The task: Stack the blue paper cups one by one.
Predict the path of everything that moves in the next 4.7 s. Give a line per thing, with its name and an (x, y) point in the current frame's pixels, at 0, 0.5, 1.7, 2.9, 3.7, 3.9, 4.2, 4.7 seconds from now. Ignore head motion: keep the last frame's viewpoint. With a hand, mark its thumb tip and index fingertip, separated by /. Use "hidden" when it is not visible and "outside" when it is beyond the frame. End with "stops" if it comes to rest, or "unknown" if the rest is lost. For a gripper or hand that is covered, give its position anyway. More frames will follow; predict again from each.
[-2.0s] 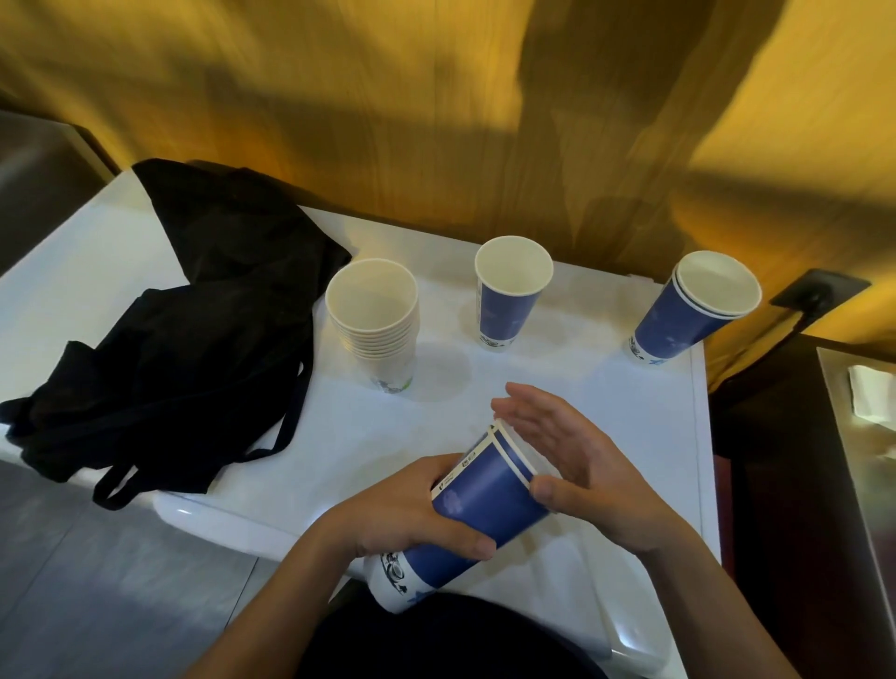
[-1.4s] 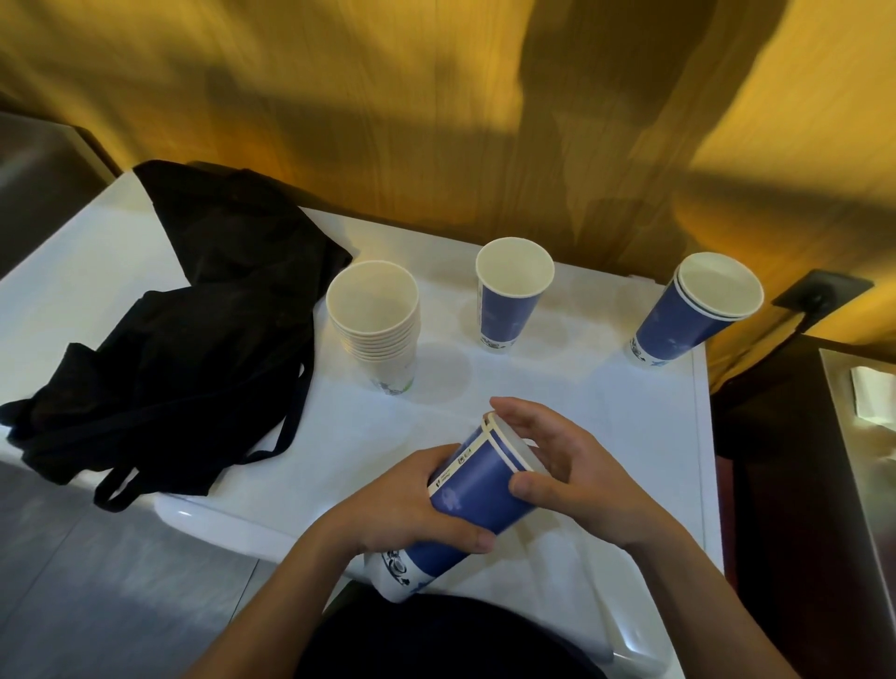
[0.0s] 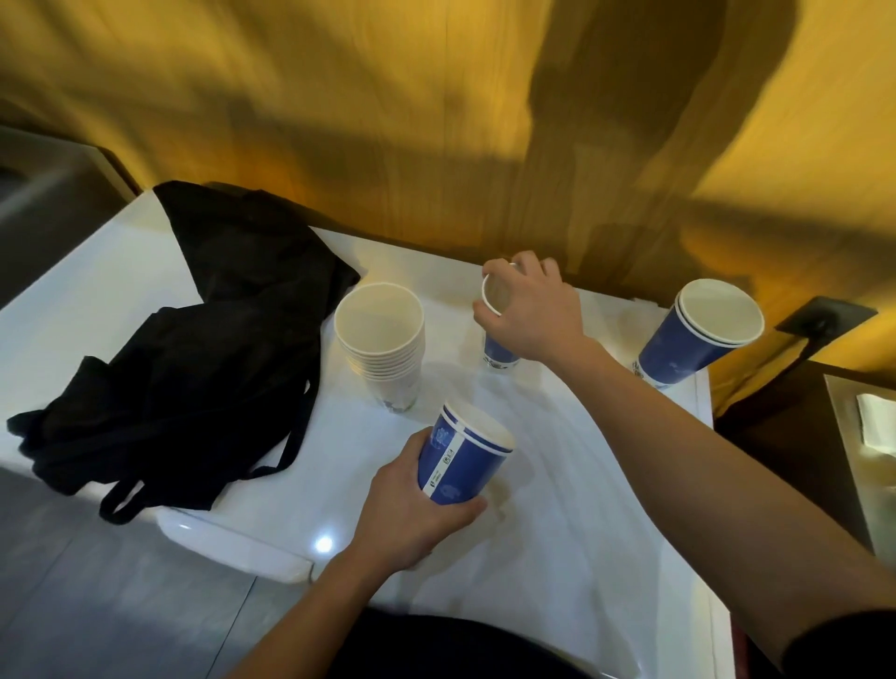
stack of blue paper cups: (456, 465) (457, 467) (469, 480) (467, 476) (476, 471) stops
single blue paper cup: (501, 325) (541, 333) (493, 424) hidden hidden hidden hidden hidden
nested pair of blue paper cups: (696, 335) (696, 335) (696, 335) (696, 335) (675, 347) (671, 348) (670, 349) (669, 357)
left hand: (487, 500)/(448, 434) (489, 501)/(448, 433) (500, 513)/(461, 441) (498, 519)/(460, 443) (503, 514)/(470, 449) stops
right hand: (474, 301)/(487, 271) (559, 285)/(569, 256) (475, 407)/(466, 374) (488, 397)/(451, 386) (652, 299)/(683, 273) (650, 317)/(672, 295) (656, 305)/(673, 296) (684, 324)/(688, 302)

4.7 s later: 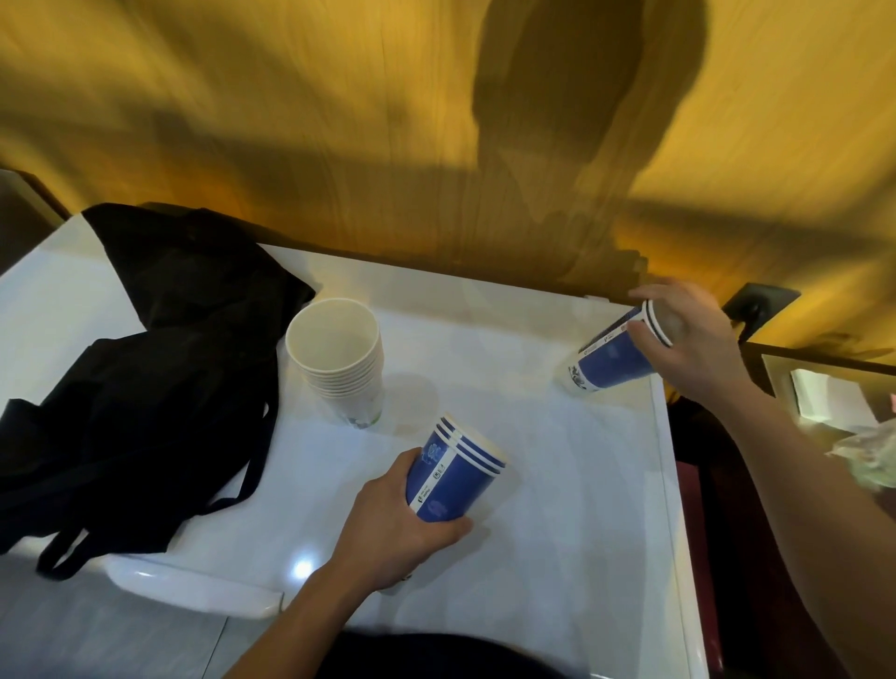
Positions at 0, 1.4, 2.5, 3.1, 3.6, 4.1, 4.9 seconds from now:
stack of blue paper cups: (447, 479) (451, 486) (442, 501) (464, 507) (492, 487) (504, 481) (524, 521)
nested pair of blue paper cups: (619, 350) (483, 442) hidden hidden hidden hidden hidden
stack of white paper cups: (340, 363) (340, 363) (340, 363) (340, 363) (340, 363) (340, 360) (380, 398)
left hand: (474, 522)/(436, 455) (476, 531)/(442, 460) (465, 535)/(447, 481) (464, 464)/(488, 496) (364, 448)/(355, 457) (384, 397)/(320, 345) (394, 401)/(390, 366)
right hand: (631, 318)/(633, 296) (472, 409)/(446, 413) (495, 378)/(454, 385) (498, 423)/(458, 429) (519, 397)/(478, 409) (542, 397)/(482, 408) (593, 437)/(516, 430)

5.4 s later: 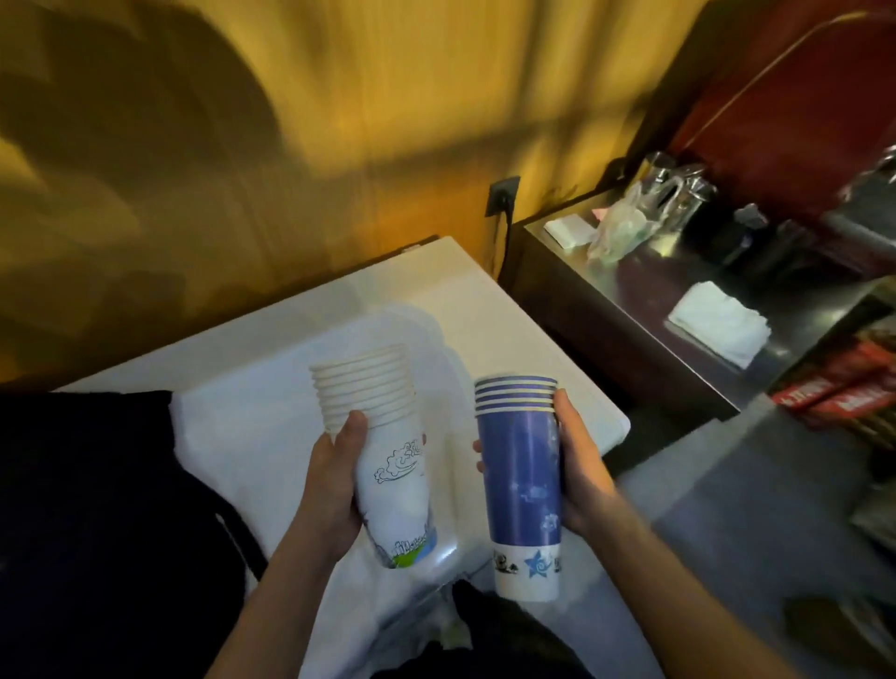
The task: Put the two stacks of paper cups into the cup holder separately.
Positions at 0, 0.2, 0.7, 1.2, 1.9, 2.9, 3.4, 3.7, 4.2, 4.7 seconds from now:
stack of blue paper cups: (521, 487) (569, 522) (796, 672) outside outside hidden hidden hidden hidden hidden
stack of white paper cups: (382, 456) (429, 467) (645, 519) outside outside outside hidden hidden hidden hidden
left hand: (374, 423)/(396, 410) (421, 427)/(439, 412) (675, 477)/(638, 458) outside outside unknown
right hand: (546, 399)/(488, 418) (613, 431)/(538, 433) outside/(776, 544) outside outside unknown

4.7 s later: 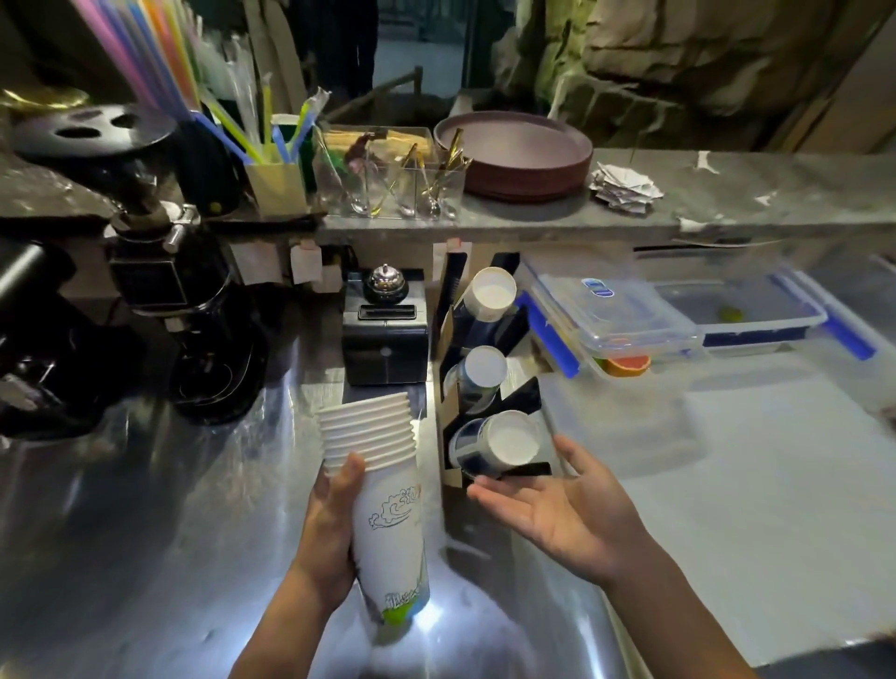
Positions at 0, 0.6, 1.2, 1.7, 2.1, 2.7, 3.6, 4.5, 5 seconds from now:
stack of white paper cups: (381, 507) (382, 491) (386, 485) (389, 482) (415, 482) (442, 469) (489, 332) (495, 378) (494, 374)
left hand: (367, 458)/(384, 451) (371, 442)/(389, 436) (380, 428)/(390, 427) (380, 418)/(401, 428) (411, 396)/(445, 424) (430, 376)/(457, 345) (451, 330)/(480, 354) (460, 342)/(447, 390) (492, 347)/(485, 351)
right hand: (543, 433)/(487, 472) (485, 465)/(505, 410) (485, 454)/(500, 405) (483, 456)/(500, 408) (485, 454)/(511, 368) (505, 420)/(517, 361) (535, 323)/(516, 357) (521, 339)/(527, 380) (514, 341)/(509, 349)

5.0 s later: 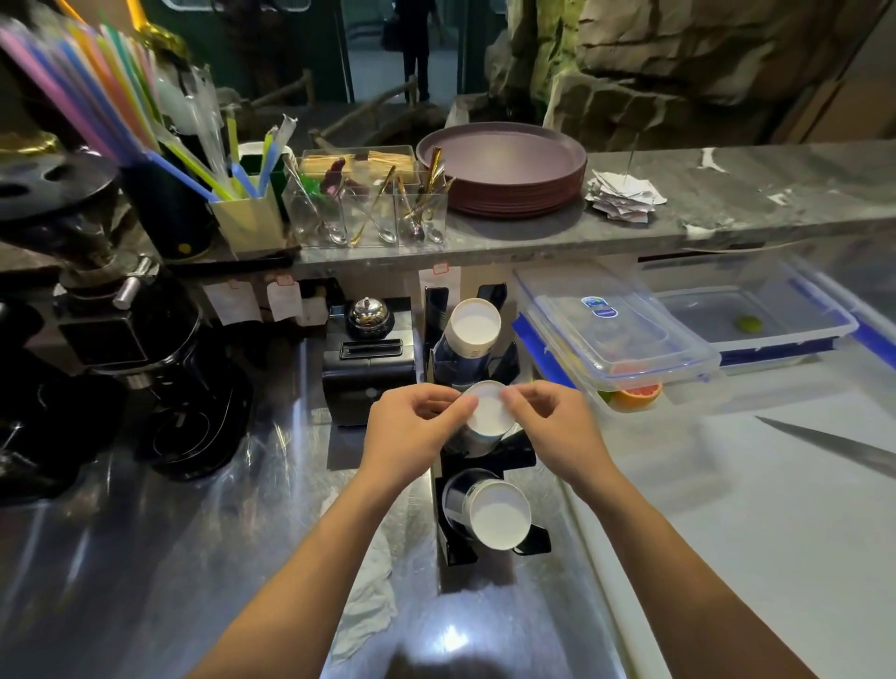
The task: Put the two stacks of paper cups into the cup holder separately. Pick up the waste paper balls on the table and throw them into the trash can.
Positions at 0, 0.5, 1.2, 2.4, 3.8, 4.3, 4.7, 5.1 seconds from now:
crumpled white tissue: (365, 610) (365, 610) (365, 610) (365, 610) (329, 656) (305, 665) outside outside
crumpled white tissue: (378, 549) (378, 549) (378, 549) (378, 549) (349, 568) (362, 593) (364, 616) (355, 664)
left hand: (475, 398)/(469, 400) (470, 400)/(467, 404) (479, 403)/(455, 425) (265, 535)/(265, 544) (324, 641)/(330, 629) (291, 677)/(300, 670) outside outside
right hand: (501, 389)/(496, 396) (502, 391)/(509, 412) (494, 401)/(526, 423) (315, 529)/(315, 516) (362, 555)/(363, 571) (380, 608)/(380, 608) (380, 619)/(381, 626) (373, 655)/(372, 671)

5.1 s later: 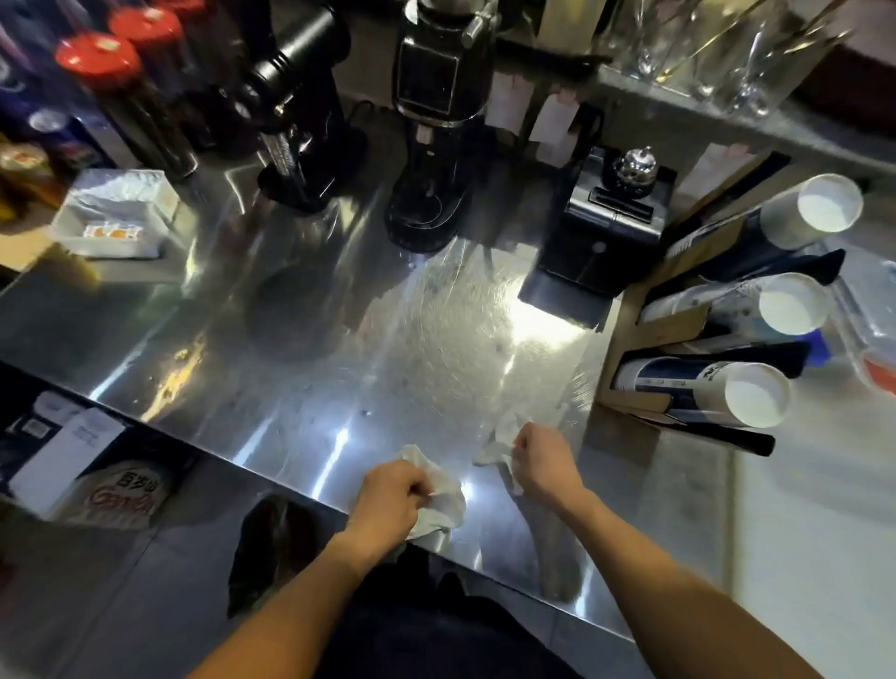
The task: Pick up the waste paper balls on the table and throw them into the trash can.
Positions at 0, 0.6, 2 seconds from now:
crumpled white tissue: (434, 497) (345, 564) (251, 581)
crumpled white tissue: (504, 448) (390, 512) (241, 550)
left hand: (415, 498)/(430, 493) (328, 593)/(338, 588) (211, 602)/(217, 589)
right hand: (519, 451)/(518, 459) (404, 514)/(406, 519) (250, 542)/(245, 543)

